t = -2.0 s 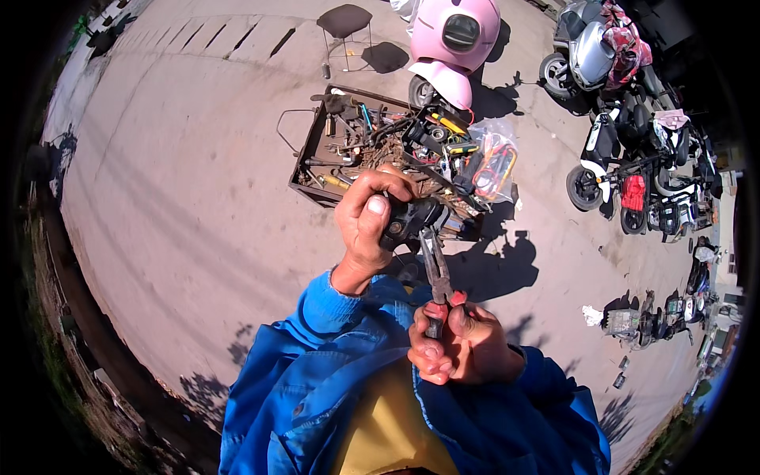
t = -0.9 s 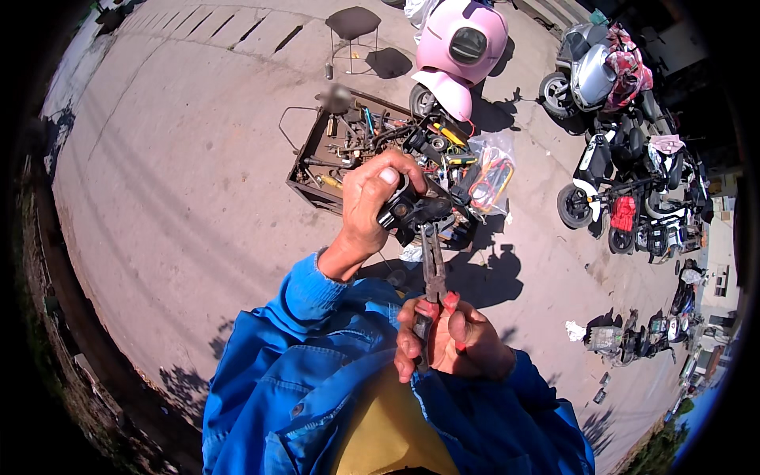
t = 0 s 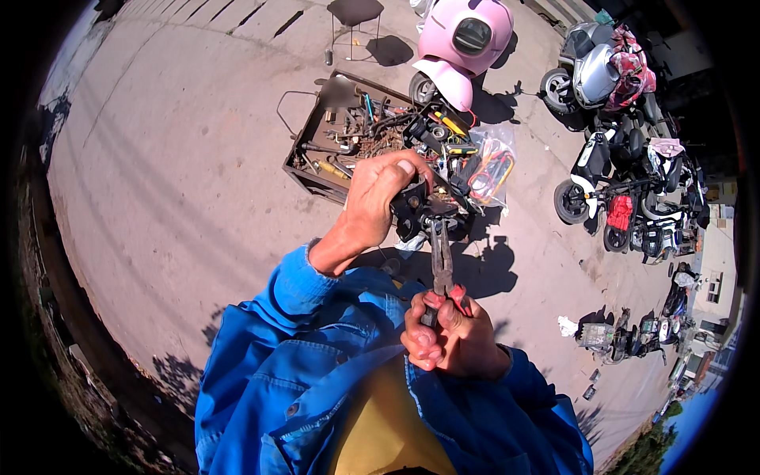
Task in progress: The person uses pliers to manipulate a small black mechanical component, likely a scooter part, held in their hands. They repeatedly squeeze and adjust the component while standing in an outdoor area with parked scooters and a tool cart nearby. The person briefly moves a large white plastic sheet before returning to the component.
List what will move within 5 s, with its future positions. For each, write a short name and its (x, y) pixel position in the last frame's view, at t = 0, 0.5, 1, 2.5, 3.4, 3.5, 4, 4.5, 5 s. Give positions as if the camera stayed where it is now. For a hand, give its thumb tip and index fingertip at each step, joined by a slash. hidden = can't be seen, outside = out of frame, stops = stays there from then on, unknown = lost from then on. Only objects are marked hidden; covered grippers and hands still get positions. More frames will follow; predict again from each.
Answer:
black metal brake caliper: (419, 211) (417, 206) (427, 220) (432, 217) (415, 190) (422, 191) (436, 195) (434, 201) (435, 205)
red-handled needle-nose pliers: (443, 281) (481, 255) (483, 231) (485, 235) (485, 246) (483, 245) (484, 250) (486, 248) (486, 243)
left hand: (408, 163)/(426, 186) (398, 146)/(416, 175) (413, 159)/(421, 187) (391, 190)/(418, 181) (378, 160)/(420, 170) (385, 166)/(423, 170) (404, 191)/(424, 172) (418, 214)/(418, 177) (417, 215)/(421, 184)
right hand: (448, 296)/(424, 318) (479, 281)/(484, 239) (510, 249)/(504, 208) (508, 246)/(503, 220) (490, 264)/(461, 255) (491, 263)/(462, 253) (487, 280)/(466, 267) (492, 279)/(479, 269) (494, 264)/(478, 259)

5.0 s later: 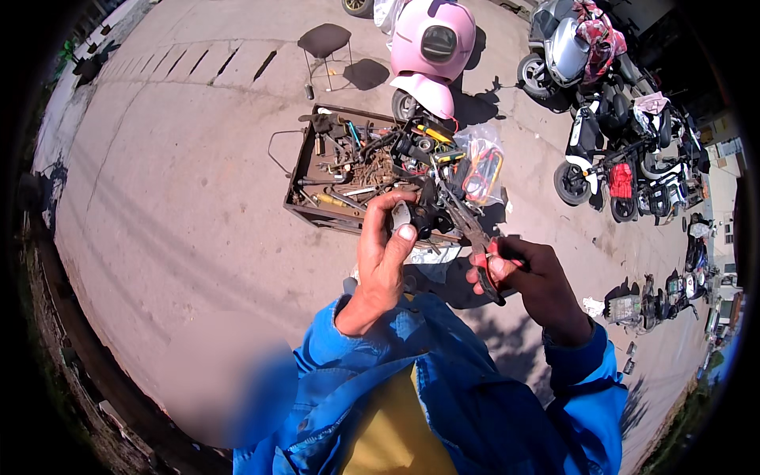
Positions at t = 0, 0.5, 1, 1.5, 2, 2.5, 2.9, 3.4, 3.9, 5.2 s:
black metal brake caliper: (424, 215) (431, 218) (439, 220) (441, 214) (437, 212) (435, 209) (433, 211) (429, 214) (425, 219) (418, 226)
red-handled needle-nose pliers: (480, 241) (489, 241) (493, 242) (493, 248) (491, 248) (484, 249) (485, 253) (478, 263) (469, 269) (468, 282)
left hand: (408, 228)/(407, 198) (408, 217)/(416, 194) (412, 218)/(427, 192) (419, 217)/(426, 188) (418, 223)/(423, 189) (414, 219)/(420, 194) (414, 222)/(418, 194) (410, 231)/(416, 198) (407, 242)/(413, 201) (414, 245)/(406, 217)
right hand: (491, 259)/(476, 257) (500, 262)/(482, 258) (504, 266)/(488, 265) (506, 274)/(486, 269) (504, 273)/(488, 266) (499, 274)/(478, 271) (506, 272)/(479, 273) (498, 285)/(471, 282) (487, 288)/(460, 286) (473, 309)/(459, 285)

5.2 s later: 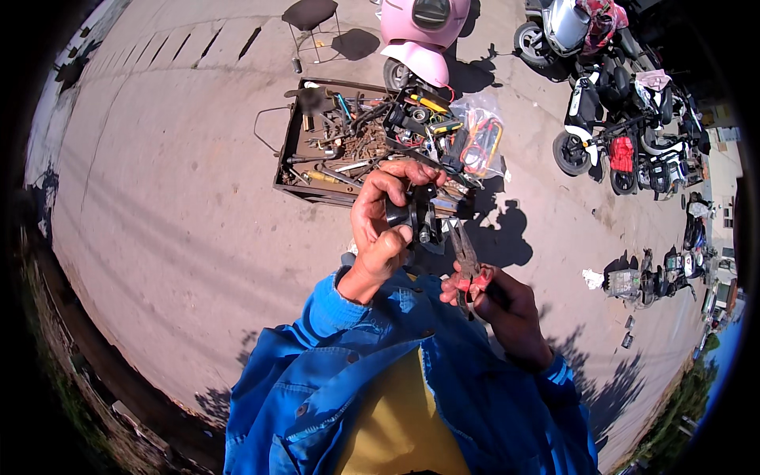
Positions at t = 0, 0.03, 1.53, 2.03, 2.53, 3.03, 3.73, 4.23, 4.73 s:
red-handled needle-nose pliers: (469, 268) (469, 266) (439, 258) (432, 256) (450, 251) (469, 239) (464, 243) (457, 244) (453, 249)
left hand: (411, 232)/(401, 200) (411, 232)/(402, 200) (403, 211)/(395, 190) (397, 214)/(406, 186) (414, 212)/(417, 194) (411, 204)/(416, 192) (418, 211)/(419, 194) (420, 214)/(420, 199) (421, 213)/(424, 200)
right hand: (474, 297)/(460, 270) (474, 295)/(459, 267) (459, 278)/(427, 274) (450, 268)/(416, 269) (465, 269)/(441, 266) (475, 263)/(480, 230) (474, 263)/(474, 242) (469, 257)/(451, 261) (467, 261)/(444, 266)

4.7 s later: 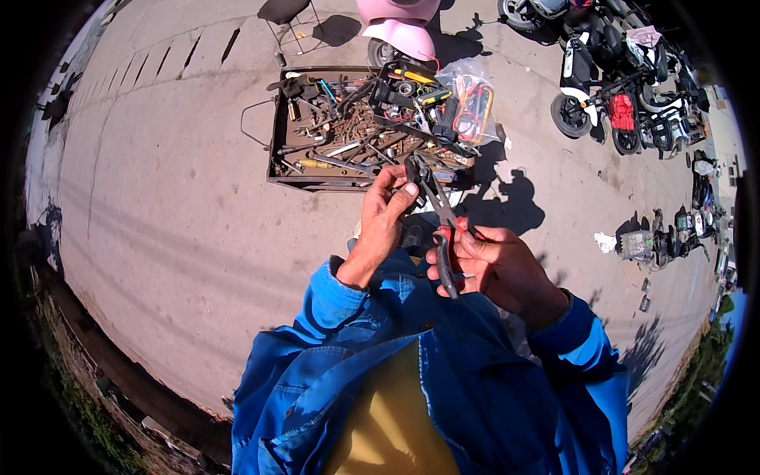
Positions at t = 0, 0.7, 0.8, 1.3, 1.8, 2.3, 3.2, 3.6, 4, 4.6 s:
black metal brake caliper: (413, 178) (420, 185) (419, 183) (418, 183) (419, 178) (424, 176) (430, 168) (422, 168) (418, 167) (410, 166)
red-handled needle-nose pliers: (448, 218) (454, 212) (454, 212) (463, 216) (474, 219) (483, 216) (483, 189) (474, 191) (469, 191) (459, 186)
left hand: (411, 185)/(414, 171) (397, 173)/(414, 169) (396, 172)/(413, 169) (392, 180)/(409, 170) (398, 203)/(412, 156) (425, 214)/(408, 140) (456, 188)/(434, 141) (444, 190)/(423, 144) (437, 190)/(412, 136) (421, 192)/(401, 131)
right hand: (463, 229)/(440, 238) (469, 228)/(444, 225) (469, 231)/(444, 227) (477, 240)/(450, 230) (487, 250)/(456, 232) (495, 247)/(463, 228) (487, 220)/(471, 205) (477, 229)/(457, 201) (468, 230)/(453, 199) (455, 230)/(445, 199)

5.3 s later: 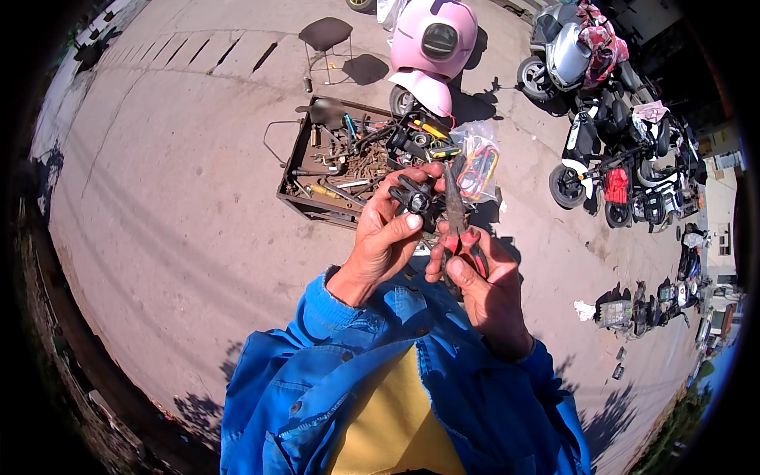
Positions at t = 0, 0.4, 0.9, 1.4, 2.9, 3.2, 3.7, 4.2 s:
black metal brake caliper: (419, 201) (417, 200) (422, 202) (425, 204) (409, 221) (406, 223) (407, 226) (414, 220)
red-handled needle-nose pliers: (457, 226) (457, 224) (458, 226) (460, 226) (465, 254) (469, 252) (471, 254) (471, 246)
left hand: (419, 218)/(421, 176) (417, 217)/(421, 175) (419, 217)/(422, 175) (423, 221)/(420, 177) (416, 229)/(402, 200) (417, 229)/(399, 203) (431, 242)/(408, 203) (433, 232)/(423, 212)
right hand: (450, 261)/(443, 232) (449, 261)/(443, 231) (451, 260)/(445, 232) (452, 259)/(448, 241) (471, 275)/(471, 248) (477, 273)/(476, 244) (480, 270)/(480, 237) (490, 265)/(488, 228)

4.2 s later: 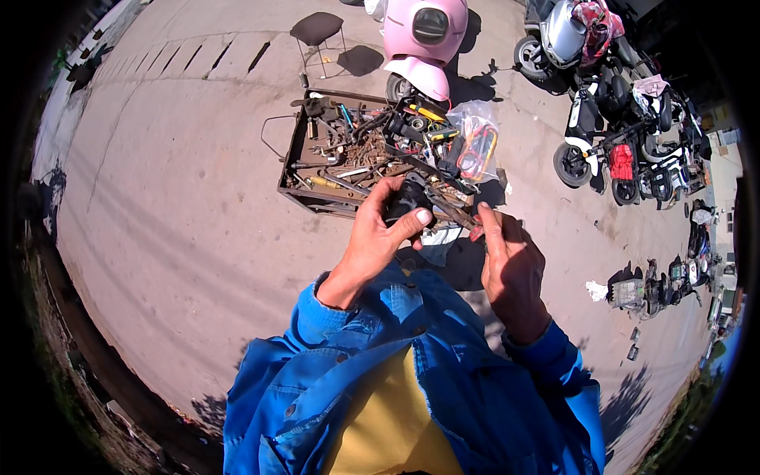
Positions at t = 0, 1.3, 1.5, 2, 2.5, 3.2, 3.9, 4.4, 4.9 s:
black metal brake caliper: (408, 201) (398, 215) (401, 217) (399, 218) (403, 216) (405, 212) (403, 218) (405, 219) (413, 205)
red-handled needle-nose pliers: (470, 224) (447, 250) (450, 251) (447, 253) (447, 252) (450, 246) (444, 245) (445, 247) (458, 245)
left hand: (429, 212)/(419, 193) (404, 216)/(398, 213) (403, 217)/(398, 212) (401, 219)/(396, 211) (398, 212)/(402, 212) (398, 213)/(404, 217) (395, 209)/(397, 221) (398, 209)/(399, 220) (421, 213)/(408, 186)
right hand: (492, 244)/(486, 205) (451, 272)/(458, 221) (452, 275)/(461, 221) (455, 274)/(455, 224) (451, 272)/(457, 228) (457, 257)/(466, 223) (453, 259)/(453, 227) (458, 261)/(453, 226) (459, 260)/(463, 228)

